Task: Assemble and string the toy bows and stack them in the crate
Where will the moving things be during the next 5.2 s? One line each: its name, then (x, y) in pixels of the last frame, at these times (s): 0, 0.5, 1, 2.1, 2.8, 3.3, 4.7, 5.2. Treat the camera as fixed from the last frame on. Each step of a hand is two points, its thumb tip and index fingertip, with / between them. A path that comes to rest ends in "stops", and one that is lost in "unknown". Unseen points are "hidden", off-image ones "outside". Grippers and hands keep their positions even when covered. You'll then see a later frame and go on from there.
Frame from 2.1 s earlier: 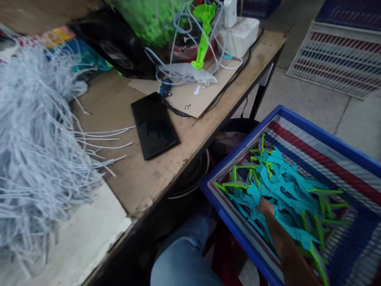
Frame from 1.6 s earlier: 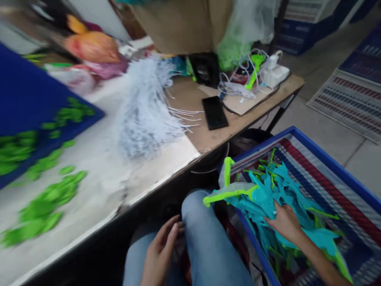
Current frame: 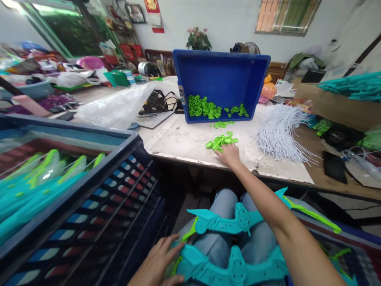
teal and green toy bow: (241, 218) (241, 218) (242, 213) (242, 210) stops
teal and green toy bow: (237, 269) (245, 269) (243, 265) (243, 265) (243, 265) (243, 270) (242, 263) (239, 264)
green plastic cap: hidden (239, 160) (247, 202) (242, 211) (240, 210) stops
green plastic cap: hidden hidden hidden hidden hidden (248, 165) (242, 268) (238, 273)
left hand: (175, 272)/(188, 241) (201, 261)/(200, 252) (237, 226)/(238, 196) (246, 204)/(242, 200) (241, 203)/(239, 193) (247, 262)/(243, 258) (248, 262)/(242, 259) (245, 266)/(242, 255)
right hand: (217, 151)/(222, 149) (238, 161)/(237, 159) (248, 206)/(246, 199) (241, 213)/(241, 201) (231, 149)/(229, 146) (245, 161)/(244, 160) (246, 274)/(241, 263) (240, 276)/(237, 243)

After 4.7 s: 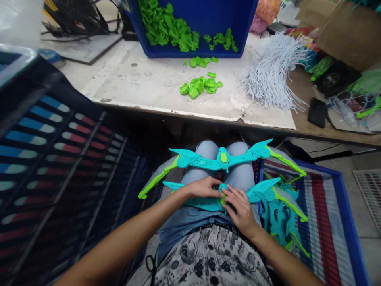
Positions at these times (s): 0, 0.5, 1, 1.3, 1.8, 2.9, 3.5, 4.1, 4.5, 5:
teal and green toy bow: (223, 198) (221, 198) (214, 198) (216, 200) stops
green plastic cap: (223, 200) (220, 203) (214, 201) (216, 201) stops
green plastic cap: hidden hidden hidden hidden hidden (235, 115) (229, 162) (227, 165) (229, 161) (229, 157)
left hand: (228, 197)/(223, 195) (225, 199)/(223, 193) (213, 190)/(214, 178) (215, 170)/(222, 154) (224, 159)/(214, 158) (230, 152)/(229, 152) (231, 151)/(230, 151) (230, 160)/(228, 152) (231, 158)/(231, 146) (216, 209)/(217, 184)
right hand: (226, 204)/(222, 198) (221, 206)/(219, 185) (228, 129)/(226, 127) (227, 130)/(224, 126) (210, 87)/(210, 89) (233, 115)/(236, 112) (232, 166)/(227, 161) (227, 164)/(231, 147) (223, 103)/(222, 99) (224, 109)/(225, 105)

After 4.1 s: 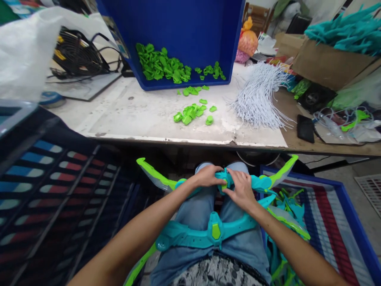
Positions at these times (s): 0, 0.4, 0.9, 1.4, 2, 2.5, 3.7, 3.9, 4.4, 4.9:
teal and green toy bow: (225, 180) (226, 183) (225, 179) (225, 179) (225, 179) (225, 179) (224, 179) (220, 186) (215, 188) (210, 183)
teal and green toy bow: (215, 230) (215, 230) (217, 228) (219, 233) (224, 234) (224, 229) (214, 225) stops
green plastic cap: hidden hidden hidden hidden hidden hidden hidden (221, 183) (216, 187) (211, 182)
green plastic cap: (215, 231) (215, 231) (217, 228) (218, 224) hidden hidden (214, 226) stops
green plastic cap: (224, 188) (226, 184) (226, 180) (226, 180) (226, 180) (226, 180) (225, 174) hidden hidden hidden
green plastic cap: hidden hidden (220, 130) (257, 224) (224, 241) (223, 240) hidden hidden hidden hidden
left hand: (227, 184)/(224, 174) (227, 182)/(226, 168) (215, 243)/(214, 212) (218, 251)/(220, 226) (230, 229)/(217, 231) (226, 241)/(221, 228) (206, 181)/(210, 177) (203, 191)/(213, 183) (204, 195)/(208, 185) (201, 194)/(203, 184)
right hand: (224, 187)/(226, 169) (214, 129)/(213, 124) (216, 135)/(217, 130) (255, 231)/(253, 219) (224, 250)/(221, 241) (219, 241)/(222, 214) (250, 182)/(247, 178) (249, 177)/(247, 174) (269, 124)/(269, 121) (298, 174)/(297, 177)

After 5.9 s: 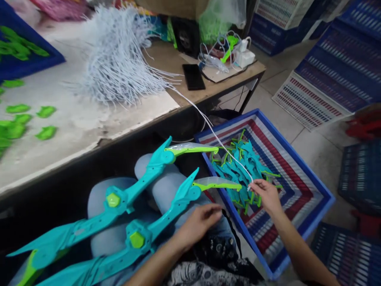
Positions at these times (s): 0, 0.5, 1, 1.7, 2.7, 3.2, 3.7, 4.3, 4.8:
teal and green toy bow: (138, 239) (138, 239) (139, 239) (138, 238) (141, 239) (147, 245) (154, 250) stops
green plastic cap: (137, 240) (136, 240) (137, 240) (137, 239) (140, 240) (136, 248) (132, 257) stops
white string: (214, 133) (217, 149) (217, 147) (223, 153) (174, 252) (184, 247) stops
white string: (205, 121) (212, 132) (207, 125) (203, 123) (202, 128) (206, 124) (211, 176) stops
left hand: (220, 213)/(223, 209) (238, 191)/(239, 193) (240, 191)/(240, 194) (242, 190)/(241, 195) unknown
right hand: (249, 182)/(251, 184) (246, 190)/(245, 190) (243, 192)/(241, 193) (244, 191)/(243, 193) (234, 195)/(240, 196) (239, 179)/(236, 176) (241, 148)/(239, 148) (216, 150)/(215, 152) (216, 151)/(216, 153)

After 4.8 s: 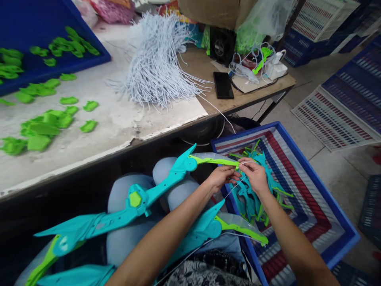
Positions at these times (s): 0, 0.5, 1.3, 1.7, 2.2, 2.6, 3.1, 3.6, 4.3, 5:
teal and green toy bow: (136, 201) (134, 203) outside outside (33, 284) (47, 269) outside hidden hidden hidden
green plastic cap: (135, 199) (133, 200) outside outside outside (54, 283) hidden hidden hidden hidden

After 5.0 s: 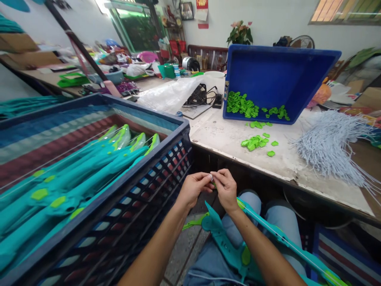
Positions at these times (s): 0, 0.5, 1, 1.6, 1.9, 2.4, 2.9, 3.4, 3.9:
teal and green toy bow: (277, 234) (281, 239) (276, 239) (273, 242) (274, 245) stops
teal and green toy bow: (245, 257) (245, 257) (245, 257) (245, 257) (253, 275) (250, 268) (257, 272) (262, 284) outside
white string: (211, 277) (211, 277) (211, 277) (211, 277) (217, 280) (220, 282) outside outside outside
white string: (280, 242) (279, 233) (282, 259) (203, 210) (224, 246) stops
left hand: (215, 176)/(214, 178) (217, 177)/(218, 176) (218, 184)/(220, 188) (195, 269)/(197, 258) (194, 282)/(196, 280) (192, 280)/(196, 282) (195, 268)/(195, 279) (184, 235)/(185, 236) (185, 212)/(189, 212)
right hand: (214, 176)/(208, 172) (217, 175)/(212, 175) (223, 183)/(219, 186) (205, 216)/(200, 214) (197, 222)/(191, 214) (198, 223)/(194, 209) (199, 228)/(194, 213) (202, 230)/(198, 213) (201, 234)/(197, 216)

